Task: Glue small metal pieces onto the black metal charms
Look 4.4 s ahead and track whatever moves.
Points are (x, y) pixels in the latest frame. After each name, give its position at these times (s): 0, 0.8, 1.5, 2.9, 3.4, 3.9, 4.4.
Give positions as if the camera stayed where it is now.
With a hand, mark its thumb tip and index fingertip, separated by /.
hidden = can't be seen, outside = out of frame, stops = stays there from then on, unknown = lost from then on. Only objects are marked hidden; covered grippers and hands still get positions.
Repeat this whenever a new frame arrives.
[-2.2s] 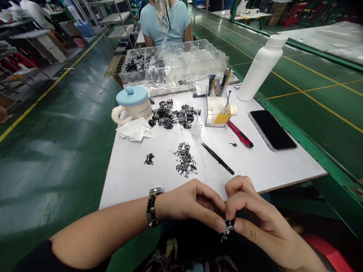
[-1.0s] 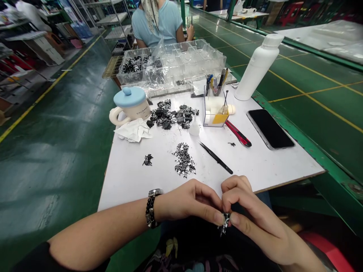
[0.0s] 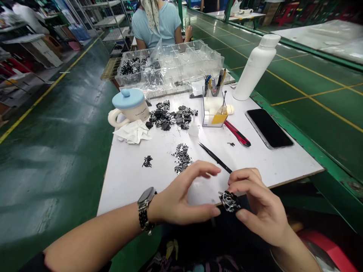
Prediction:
black metal charm: (230, 201) (218, 201) (216, 196) (216, 199) (218, 198) (215, 196) (215, 195)
left hand: (220, 214)/(226, 181) (214, 207)/(222, 200) (214, 204)/(216, 199) (213, 207)/(215, 202) (218, 209)/(215, 199) (212, 204)/(213, 198) (218, 210)/(216, 199)
right hand: (231, 209)/(228, 194) (222, 204)/(221, 196) (215, 204)/(217, 189) (222, 200)/(217, 200) (224, 199)/(222, 202) (215, 201)/(215, 191) (214, 204)/(214, 186)

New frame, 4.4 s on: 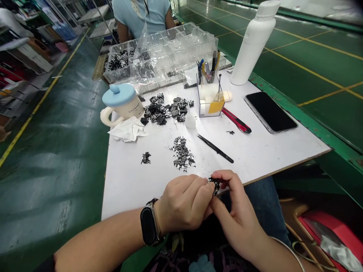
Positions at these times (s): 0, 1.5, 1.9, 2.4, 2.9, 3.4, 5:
small white glue bottle: (190, 119) (190, 119) (190, 119) (190, 119) (190, 121) (229, 115) (295, 178)
left hand: (217, 201)/(215, 190) (213, 197)/(214, 189) (215, 198)/(211, 189) (218, 190)/(211, 183) (212, 186)/(208, 179) stops
right hand: (214, 195)/(214, 177) (216, 194)/(214, 176) (222, 185)/(219, 191) (224, 175)/(221, 184) (190, 130)/(198, 118) (230, 105)/(235, 120) (283, 169)/(289, 183)

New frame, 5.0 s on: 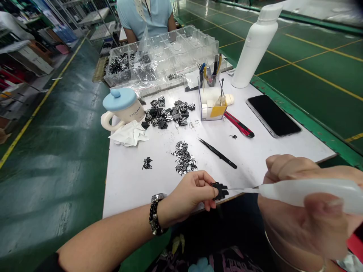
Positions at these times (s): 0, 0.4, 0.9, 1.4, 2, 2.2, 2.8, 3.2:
small white glue bottle: (309, 194) (291, 201) (289, 202) (256, 130) (192, 125) stops
thin metal needle tool: (221, 92) (221, 92) (221, 92) (221, 92) (221, 92) (221, 93) (222, 96) (265, 160)
right hand: (297, 184)/(301, 198) (285, 204)/(278, 193) (278, 204)/(280, 198) (251, 132)/(267, 134) (224, 92)/(224, 78) (228, 88)/(223, 81) (229, 85)/(225, 77) (274, 162)/(325, 151)

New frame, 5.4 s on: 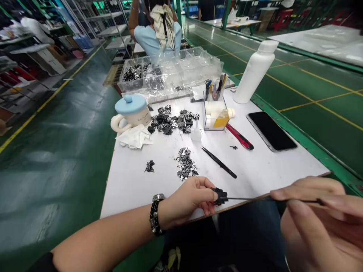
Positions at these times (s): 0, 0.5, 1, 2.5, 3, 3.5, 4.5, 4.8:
thin metal needle tool: hidden (264, 204) (268, 203) (278, 142) (226, 110) (230, 107) stops
left hand: (217, 201)/(214, 193) (217, 202)/(215, 194) (219, 202)/(216, 195) (217, 205)/(214, 195) (214, 206)/(211, 193) (217, 203)/(212, 193) (223, 200)/(215, 192) (225, 203)/(218, 193)

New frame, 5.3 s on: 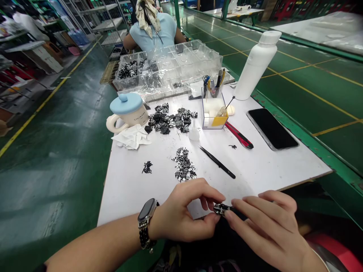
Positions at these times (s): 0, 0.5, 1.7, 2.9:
black metal charm: (223, 209) (237, 208) hidden hidden
left hand: (217, 216)/(226, 204) (220, 225)/(227, 192) (217, 193)/(217, 185) (178, 154)/(182, 148)
right hand: (240, 213)/(225, 219) (248, 208)/(258, 198) (245, 167)/(247, 165) (243, 173)/(243, 170)

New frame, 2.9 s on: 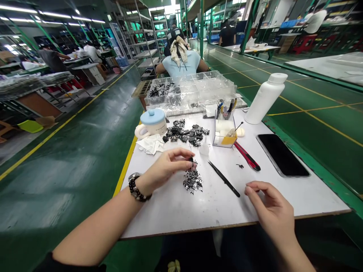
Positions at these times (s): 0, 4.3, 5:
small white glue bottle: (204, 148) (263, 161) (212, 149)
black metal charm: (191, 161) (207, 195) (215, 224)
left hand: (190, 163)/(194, 158) (208, 207)/(207, 188) (214, 240)/(223, 215)
right hand: (248, 191)/(248, 188) (243, 156)/(254, 158) (207, 174)/(203, 175)

